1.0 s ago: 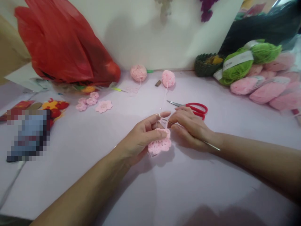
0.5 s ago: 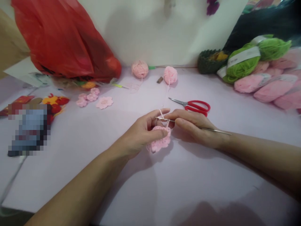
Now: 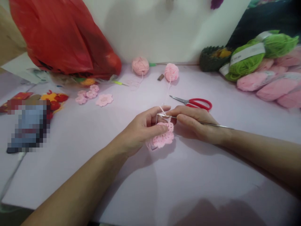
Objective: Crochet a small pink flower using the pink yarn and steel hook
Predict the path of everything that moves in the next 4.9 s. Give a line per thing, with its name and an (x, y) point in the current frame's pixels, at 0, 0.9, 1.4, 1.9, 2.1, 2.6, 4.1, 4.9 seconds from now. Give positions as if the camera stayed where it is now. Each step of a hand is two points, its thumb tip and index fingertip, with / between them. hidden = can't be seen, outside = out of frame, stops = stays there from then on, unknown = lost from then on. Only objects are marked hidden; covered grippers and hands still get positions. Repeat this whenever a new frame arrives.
pink crochet flower with loose yarn: (162, 136) (156, 127) (158, 123) (160, 131) (156, 129) (155, 130) (163, 129) (150, 127)
steel crochet hook: (195, 122) (201, 124) (190, 139) (187, 134) (192, 137) (202, 126) (183, 135) (193, 135)
left hand: (172, 127)/(172, 108) (161, 125)/(165, 112) (163, 121)/(163, 106) (168, 120)/(167, 107) (163, 120)/(160, 103) (166, 121)/(168, 106) (171, 117)/(166, 104) (160, 119)/(161, 103)
right hand: (177, 118)/(164, 118) (178, 124)/(167, 129) (172, 128)/(171, 130) (173, 125)/(175, 129) (176, 127)/(177, 131) (178, 121)/(181, 134) (172, 121)/(177, 127) (175, 127)/(179, 131)

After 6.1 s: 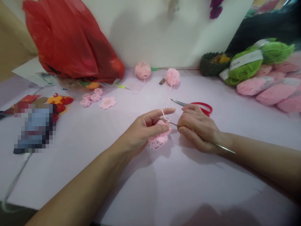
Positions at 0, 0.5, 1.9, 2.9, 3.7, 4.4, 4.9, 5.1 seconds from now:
pink crochet flower with loose yarn: (160, 133) (164, 133) (164, 130) (150, 125) (164, 133) (165, 134) (166, 138) (164, 139)
steel crochet hook: (197, 135) (188, 136) (186, 134) (199, 132) (194, 132) (194, 125) (198, 126) (197, 125)
left hand: (171, 126)/(174, 110) (174, 124)/(167, 109) (172, 127)/(165, 106) (159, 123)/(165, 108) (175, 132)/(168, 106) (172, 125)/(168, 107) (177, 133)/(178, 114) (174, 132)/(174, 111)
right hand: (182, 130)/(182, 136) (173, 125)/(175, 129) (174, 124)/(175, 128) (183, 126)/(180, 134) (178, 126)/(168, 125) (179, 121)/(168, 121) (182, 121)/(167, 119) (180, 120)/(164, 122)

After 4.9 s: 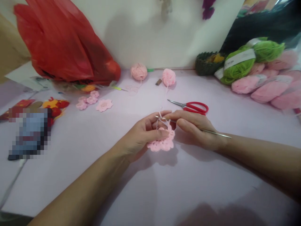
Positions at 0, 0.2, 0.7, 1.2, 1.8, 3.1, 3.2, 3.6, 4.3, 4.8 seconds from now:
pink crochet flower with loose yarn: (162, 139) (160, 140) (161, 137) (153, 133) (155, 131) (156, 132) (152, 130) (154, 132) (156, 134) (157, 135)
steel crochet hook: (193, 127) (192, 126) (193, 120) (198, 121) (198, 129) (186, 137) (191, 139) (197, 131) (192, 136) (188, 137)
left hand: (172, 134)/(173, 115) (169, 133)/(169, 112) (166, 130)/(169, 112) (161, 125)/(164, 113) (159, 126)/(161, 111) (163, 123)/(162, 108) (160, 122)/(159, 107) (161, 126)/(163, 109) (164, 128)/(165, 110) (169, 127)/(166, 111)
right hand: (177, 122)/(163, 121) (176, 120)/(160, 123) (176, 116)/(162, 121) (175, 121)/(166, 128) (176, 125)/(163, 126) (171, 129)/(174, 132) (173, 130)/(175, 133) (176, 126)/(180, 138) (173, 130)/(169, 134) (171, 131)/(172, 135)

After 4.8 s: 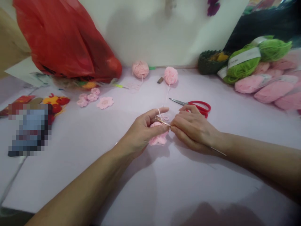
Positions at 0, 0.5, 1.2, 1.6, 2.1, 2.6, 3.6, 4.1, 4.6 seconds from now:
pink crochet flower with loose yarn: (159, 134) (160, 133) (161, 131) (158, 130) (158, 131) (162, 129) (148, 124) (146, 128) (158, 131)
steel crochet hook: (190, 136) (188, 136) (186, 137) (187, 135) (189, 135) (185, 136) (191, 134) (199, 126) (194, 128)
left hand: (172, 125)/(168, 109) (173, 122)/(170, 107) (173, 122)/(166, 105) (170, 120)/(169, 106) (170, 122)/(168, 106) (171, 119)/(163, 103) (159, 117)/(162, 105) (156, 124)/(168, 112) (170, 125)/(173, 112)
right hand: (173, 129)/(174, 133) (172, 125)/(175, 129) (171, 126)/(174, 130) (171, 125)/(176, 128) (174, 127)/(177, 131) (172, 124)/(177, 130) (175, 127)/(179, 131) (179, 123)/(185, 136) (175, 120)/(172, 129)

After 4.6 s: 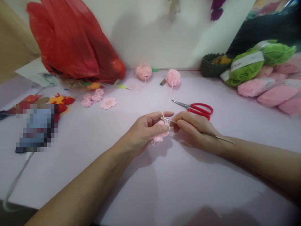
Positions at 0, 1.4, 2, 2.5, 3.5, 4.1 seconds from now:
pink crochet flower with loose yarn: (161, 132) (156, 131) (156, 127) (165, 130) (161, 131) (158, 128)
steel crochet hook: (197, 130) (205, 132) (199, 140) (188, 141) (199, 136) (197, 137)
left hand: (172, 126)/(176, 114) (165, 129)/(170, 117) (164, 124)/(166, 113) (173, 120)/(168, 109) (170, 125)/(172, 112) (166, 114)/(170, 109)
right hand: (178, 121)/(174, 131) (182, 130)/(167, 133) (179, 131)/(167, 130) (176, 126)/(180, 132) (181, 129)/(182, 137) (180, 131)/(172, 132)

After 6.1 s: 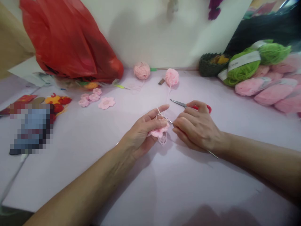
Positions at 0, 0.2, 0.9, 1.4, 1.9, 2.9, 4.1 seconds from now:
pink crochet flower with loose yarn: (159, 129) (154, 127) (160, 131) (160, 130) (160, 129) (161, 129) (165, 130)
steel crochet hook: (189, 136) (192, 137) (194, 134) (192, 133) (192, 132) (191, 131) (193, 122)
left hand: (170, 121)/(168, 106) (165, 120)/(166, 105) (170, 126)/(172, 112) (172, 124)/(168, 108) stops
right hand: (174, 128)/(178, 131) (175, 129)/(178, 131) (178, 128)/(178, 134) (177, 127)/(176, 131) (178, 125)/(177, 130) (178, 125)/(176, 130) (172, 117)/(176, 124)

